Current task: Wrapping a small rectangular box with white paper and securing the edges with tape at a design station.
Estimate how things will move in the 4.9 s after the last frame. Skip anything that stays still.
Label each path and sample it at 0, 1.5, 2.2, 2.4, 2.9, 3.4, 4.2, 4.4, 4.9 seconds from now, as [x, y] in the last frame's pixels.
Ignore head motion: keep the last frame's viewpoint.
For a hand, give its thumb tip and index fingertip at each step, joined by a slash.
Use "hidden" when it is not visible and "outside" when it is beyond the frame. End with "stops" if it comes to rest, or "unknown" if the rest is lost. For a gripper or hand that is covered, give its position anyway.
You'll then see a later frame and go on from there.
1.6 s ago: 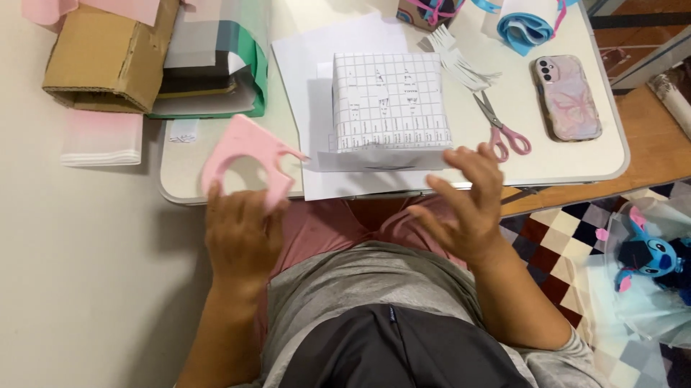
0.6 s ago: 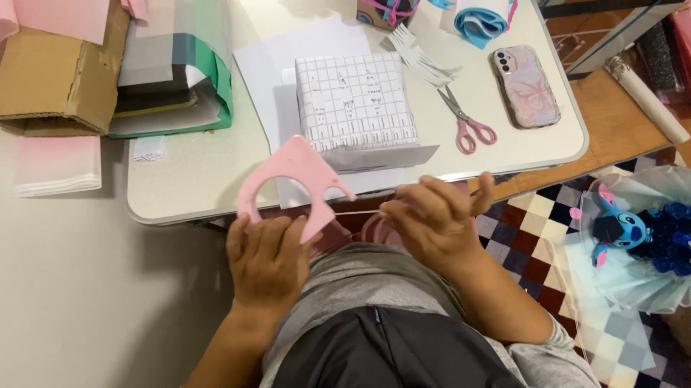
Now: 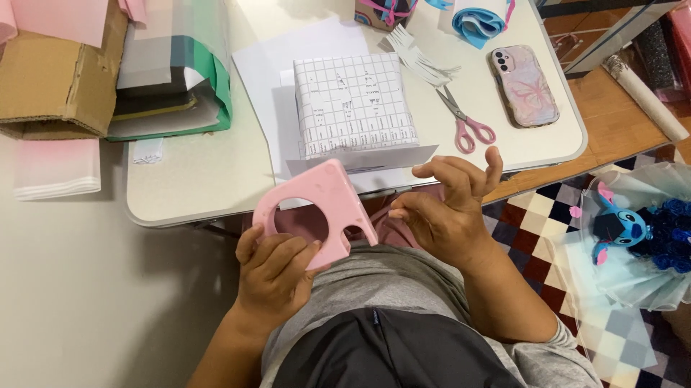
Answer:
pink tape dispenser: [313, 213] [310, 219] [312, 229] [286, 202] [208, 176] stops
left hand: [299, 256]/[314, 249] [322, 270]/[315, 254] [314, 277]/[307, 265] [293, 253]/[284, 243] [242, 194]/[223, 193] [313, 185]/[308, 159] [385, 153]/[381, 136] [386, 148]/[381, 135] [382, 147]/[383, 133]
right hand: [388, 211]/[400, 206] [382, 216]/[389, 214] [389, 195]/[400, 198] [425, 180]/[433, 176] [413, 174]/[437, 147] [408, 153]/[428, 127] [419, 141]/[438, 129] [405, 170]/[414, 158] [402, 151]/[397, 160]

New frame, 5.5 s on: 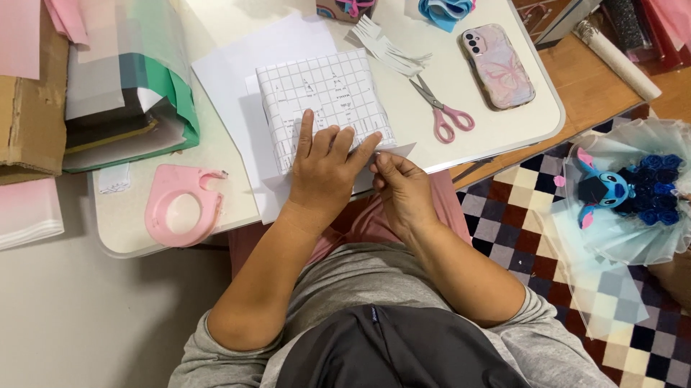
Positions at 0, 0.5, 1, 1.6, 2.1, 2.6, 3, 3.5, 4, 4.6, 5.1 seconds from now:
box wrapped in white grid-printed paper: [323, 111] [323, 111] [323, 111] [323, 111] [323, 111] [325, 117] [331, 120] [333, 126] [340, 135] [321, 132] [321, 141]
left hand: [362, 146]/[375, 135] [362, 146]/[375, 135] [365, 145]/[375, 135] [359, 149]/[371, 137] [249, 114]/[238, 107] [274, 108]/[265, 104] [272, 115]/[269, 102] [273, 104]/[252, 94] [296, 132]/[245, 69] [303, 181]/[213, 75] [285, 148]/[154, 66]
right hand: [379, 152]/[378, 158] [380, 151]/[378, 160] [380, 153]/[390, 156] [385, 159]/[407, 155] [427, 94]/[417, 97] [370, 105]/[369, 90] [376, 120]/[374, 90] [379, 132]/[376, 93] [390, 143]/[400, 95] [377, 157]/[385, 111] [386, 138]/[420, 24]

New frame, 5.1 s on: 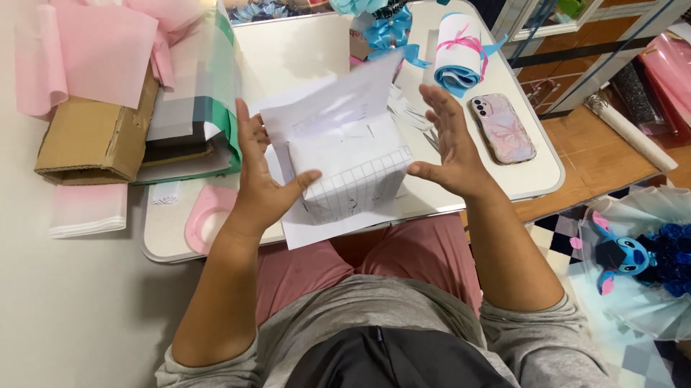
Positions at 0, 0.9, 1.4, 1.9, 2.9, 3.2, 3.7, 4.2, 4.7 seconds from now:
left hand: [317, 174]/[234, 105] [282, 145]/[292, 142] [335, 188]/[310, 160] [354, 185]/[322, 129] [307, 158]/[310, 154] [307, 161]/[310, 157] [308, 164]/[311, 158] [317, 183]/[309, 162] [317, 181]/[308, 165]
right hand: [400, 173]/[431, 89] [381, 132]/[388, 87] [384, 123]/[375, 126] [385, 128]/[377, 138] [399, 146]/[398, 130] [401, 148]/[394, 144] [402, 151]/[397, 150] [405, 153]/[396, 153] [372, 178]/[373, 156]

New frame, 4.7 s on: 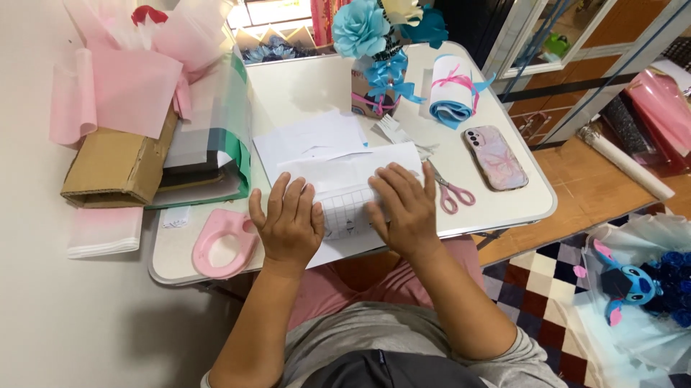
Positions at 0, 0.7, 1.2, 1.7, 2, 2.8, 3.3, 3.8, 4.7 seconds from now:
left hand: [320, 203]/[312, 188] [349, 208]/[339, 187] stops
right hand: [371, 200]/[373, 181] [360, 215]/[372, 185] [366, 214]/[375, 186] stops

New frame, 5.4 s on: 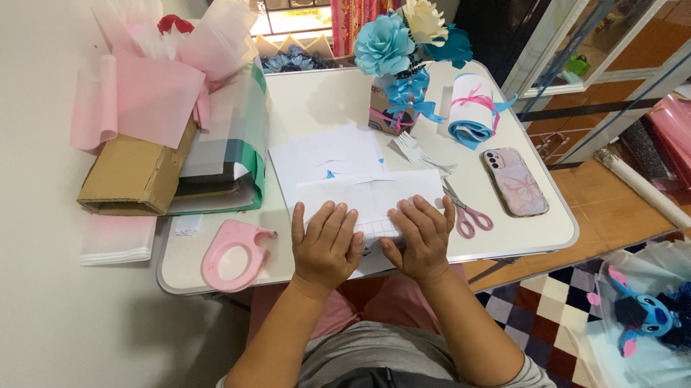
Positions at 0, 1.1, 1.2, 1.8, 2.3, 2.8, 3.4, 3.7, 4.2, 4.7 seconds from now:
left hand: [363, 233]/[357, 213] [361, 233]/[355, 214] [361, 234]/[355, 215] [361, 235]/[355, 214] [361, 236]/[355, 213] [361, 236]/[357, 214] [356, 221]/[351, 204] [355, 220]/[350, 202] [358, 221]/[350, 202] [367, 218]/[353, 193]
right hand: [380, 240]/[389, 212] [379, 243]/[389, 213] [379, 242]/[388, 214] [379, 243]/[388, 214] [379, 244]/[390, 213] [380, 245]/[390, 214] [377, 231]/[387, 204] [380, 234]/[390, 205] [393, 231]/[405, 197] [375, 224]/[390, 186]

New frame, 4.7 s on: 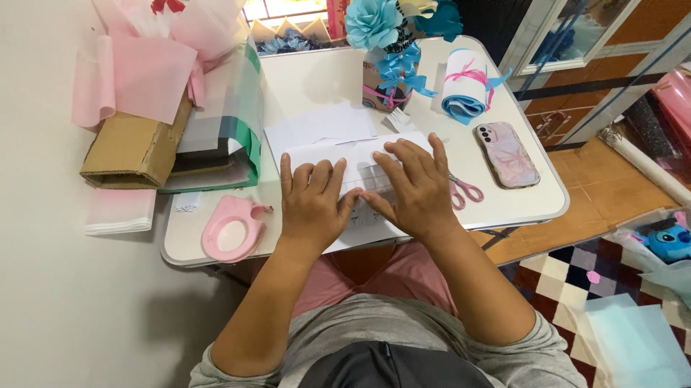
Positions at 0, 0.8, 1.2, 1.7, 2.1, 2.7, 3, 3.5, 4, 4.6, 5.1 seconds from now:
pink tape dispenser: [233, 227] [233, 227] [233, 227] [233, 227] [233, 227] [233, 227] [233, 227] [233, 227] [233, 220] [313, 118] [340, 127]
box wrapped in white grid-printed paper: [362, 180] [357, 178] [357, 179] [357, 178] [357, 178] [358, 177] [356, 177] [351, 185] [348, 185] [361, 186] [377, 174]
left hand: [356, 188]/[342, 164] [364, 187]/[344, 168] [365, 188]/[345, 170] [367, 189]/[346, 170] [366, 188]/[346, 170] [366, 191]/[348, 171] [362, 191]/[342, 166] [280, 216]/[258, 191] [258, 241]/[243, 235] [348, 166]/[321, 156] [368, 168]/[351, 162]
right hand: [363, 192]/[377, 155] [353, 198]/[366, 163] [353, 199]/[367, 163] [353, 200]/[369, 167] [354, 201]/[369, 168] [355, 202]/[369, 169] [354, 201]/[369, 167] [353, 198]/[366, 159] [353, 200]/[366, 160] [357, 203]/[369, 165] [398, 157]/[395, 138]

